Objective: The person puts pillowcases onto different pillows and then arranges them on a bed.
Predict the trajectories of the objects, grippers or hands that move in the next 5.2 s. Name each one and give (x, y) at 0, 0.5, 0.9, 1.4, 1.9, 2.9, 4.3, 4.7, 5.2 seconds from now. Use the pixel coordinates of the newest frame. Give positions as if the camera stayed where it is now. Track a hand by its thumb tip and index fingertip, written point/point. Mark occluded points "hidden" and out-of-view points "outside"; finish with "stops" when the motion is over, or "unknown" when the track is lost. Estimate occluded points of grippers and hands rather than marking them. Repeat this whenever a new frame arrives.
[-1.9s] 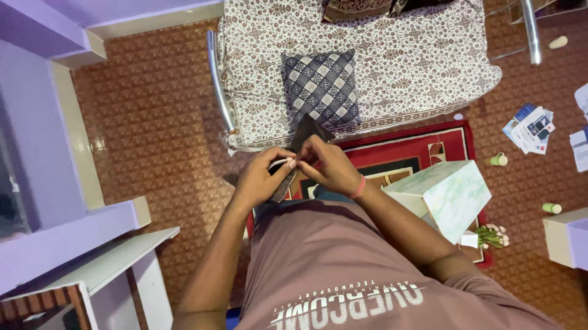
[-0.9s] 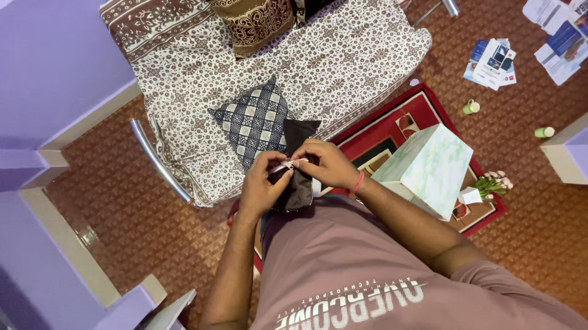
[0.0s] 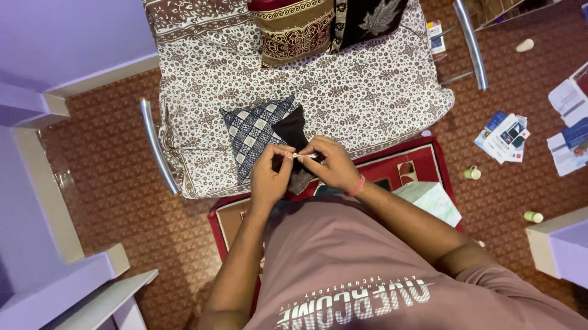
dark brown pillowcase with cream floral border: (294, 145) (318, 141) (297, 155) (249, 155) (243, 147) (222, 140) (292, 145) (297, 129) (280, 154)
blue and white checked pillow: (254, 133) (254, 133) (254, 133) (254, 133) (254, 133) (269, 137) (330, 127) (392, 65) (366, 81)
left hand: (290, 154)/(287, 154) (300, 152)/(294, 152) (282, 161)/(272, 148) (257, 176)/(249, 166) (237, 172)/(228, 160) (220, 167)/(210, 164) (275, 131)/(281, 127) (275, 132)/(259, 126) (258, 120)/(252, 116)
right hand: (301, 160)/(305, 156) (330, 148)/(330, 145) (315, 184)/(319, 177) (267, 142)/(260, 149) (246, 169)/(250, 173) (285, 149)/(296, 148) (378, 98)/(376, 107) (373, 98)/(376, 109) (358, 101)/(359, 109)

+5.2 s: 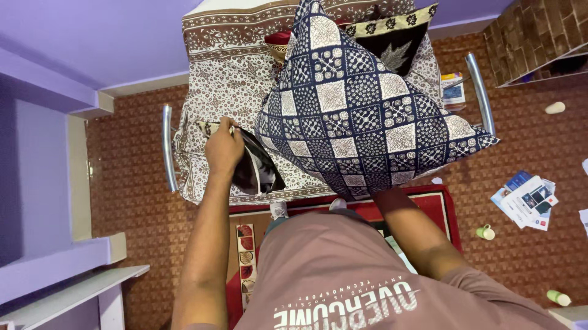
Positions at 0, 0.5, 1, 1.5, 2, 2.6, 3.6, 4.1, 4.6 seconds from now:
dark brown pillowcase with cream floral border: (253, 165) (248, 115) (264, 163) (241, 80) (249, 67) (248, 66) (252, 100) (264, 78) (252, 63)
blue and white checked pillow: (354, 115) (346, 127) (354, 126) (311, 156) (311, 150) (291, 133) (266, 158) (252, 160) (263, 134)
left hand: (237, 131)/(233, 127) (237, 124)/(240, 119) (246, 113)/(246, 104) (246, 105)/(255, 97) (244, 104)/(255, 90) (254, 97)/(233, 82) (263, 145)/(258, 122) (240, 133)/(231, 99) (233, 130)/(225, 115)
right hand: (343, 131)/(344, 139) (347, 127)/(345, 133) (353, 127)/(349, 130) (341, 136)/(338, 138) (343, 119)/(348, 128) (341, 110)/(344, 120) (267, 97)/(267, 93) (262, 145)/(264, 139) (320, 74)/(327, 48)

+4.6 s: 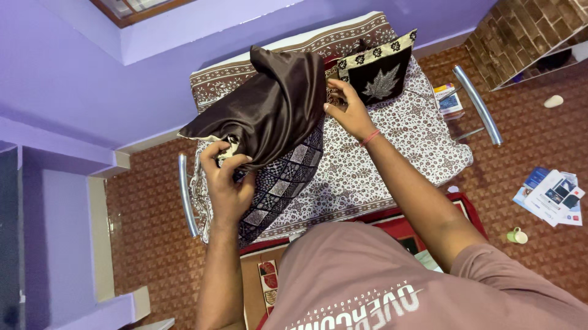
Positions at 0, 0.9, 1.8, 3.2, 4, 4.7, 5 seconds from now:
dark brown pillowcase with cream floral border: (265, 108) (245, 103) (234, 104) (315, 141) (326, 118) (348, 111) (333, 120)
blue and white checked pillow: (280, 170) (268, 164) (264, 159) (344, 201) (331, 182) (329, 179) (312, 186)
left hand: (253, 169)/(246, 158) (199, 146)/(181, 142) (189, 174)/(188, 167) (323, 175)/(318, 160) (287, 146)/(275, 134) (300, 142)/(289, 129) (323, 159)/(303, 140)
right hand: (324, 107)/(327, 83) (322, 107)/(320, 105) (280, 133)/(298, 100) (338, 178)/(347, 156) (355, 157)/(372, 125) (386, 157)/(403, 139) (323, 152)/(326, 132)

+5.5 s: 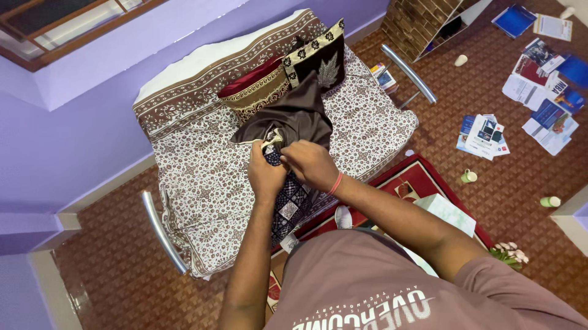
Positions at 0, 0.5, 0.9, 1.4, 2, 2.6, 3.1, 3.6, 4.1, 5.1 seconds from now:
dark brown pillowcase with cream floral border: (289, 117) (302, 115) (301, 103) (289, 89) (282, 88) (299, 103) (304, 75) (308, 93) (292, 95) (252, 93)
blue and white checked pillow: (289, 188) (305, 184) (307, 191) (308, 160) (316, 150) (331, 151) (311, 134) (312, 141) (301, 161) (267, 159)
left hand: (290, 157)/(267, 141) (302, 156)/(289, 142) (299, 143)/(286, 131) (291, 121)/(258, 110) (302, 141)/(293, 139) (303, 155)/(304, 157) (279, 141)/(262, 125) (281, 162)/(282, 130) (262, 162)/(264, 136) (245, 145)/(231, 139)
right hand: (286, 157)/(285, 150) (299, 140)/(302, 134) (305, 174)/(303, 152) (313, 221)/(302, 182) (316, 169)/(325, 141) (332, 139)/(344, 124) (309, 159)/(315, 146) (305, 170)/(305, 155) (319, 125)/(321, 122) (302, 142)/(307, 139)

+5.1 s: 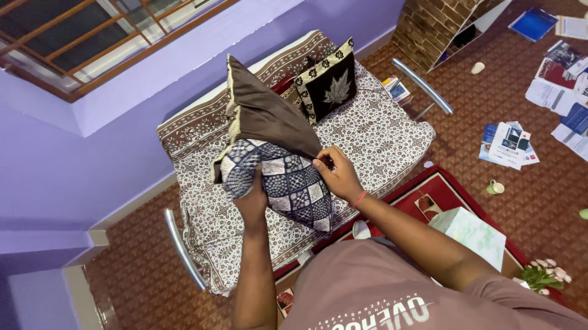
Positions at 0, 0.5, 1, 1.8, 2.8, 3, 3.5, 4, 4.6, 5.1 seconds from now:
dark brown pillowcase with cream floral border: (265, 117) (293, 159) (324, 135) (269, 117) (261, 102) (254, 126) (273, 133) (295, 120) (286, 154) (322, 174)
blue and white checked pillow: (280, 179) (273, 151) (283, 171) (259, 166) (244, 133) (295, 134) (321, 146) (313, 152) (332, 168) (357, 165)
left hand: (259, 166)/(246, 161) (253, 170)/(228, 162) (276, 196)/(314, 189) (301, 188)/(302, 178) (294, 170)/(289, 167) (302, 185)/(286, 175) (309, 202)/(291, 194) (310, 193)/(283, 178) (269, 144)/(274, 144) (298, 164)/(282, 156)
right hand: (314, 161)/(319, 158) (350, 145)/(348, 149) (327, 150)/(337, 153) (336, 143)/(335, 145) (299, 176)/(316, 155) (287, 183)/(312, 127) (311, 161)/(325, 127) (312, 146)/(321, 128) (335, 158)/(334, 137) (347, 148)/(345, 134)

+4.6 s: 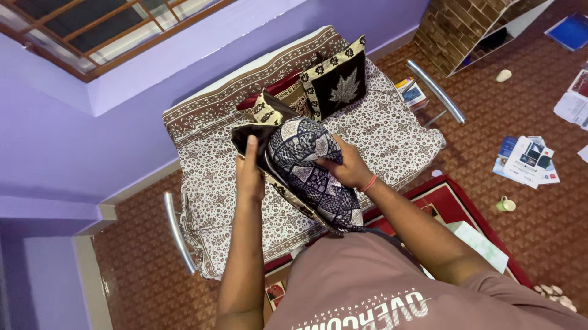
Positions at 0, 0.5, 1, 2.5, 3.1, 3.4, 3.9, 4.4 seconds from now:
dark brown pillowcase with cream floral border: (268, 151) (298, 175) (310, 152) (336, 147) (329, 143) (335, 138) (333, 150) (327, 147)
blue and white checked pillow: (312, 170) (336, 169) (333, 179) (334, 166) (332, 180) (337, 179) (341, 177) (340, 169)
left hand: (252, 140)/(260, 140) (277, 163)/(258, 154) (271, 156)/(263, 150) (316, 178)/(317, 159) (302, 196)/(284, 186) (318, 201)/(293, 193) (311, 196)/(307, 200) (313, 188)/(305, 191)
right hand: (316, 160)/(318, 138) (327, 151)/(328, 137) (320, 170)/(332, 153) (320, 144)/(334, 122) (350, 112)/(358, 105) (360, 102)/(362, 96) (351, 153)/(369, 120) (325, 222)/(326, 182)

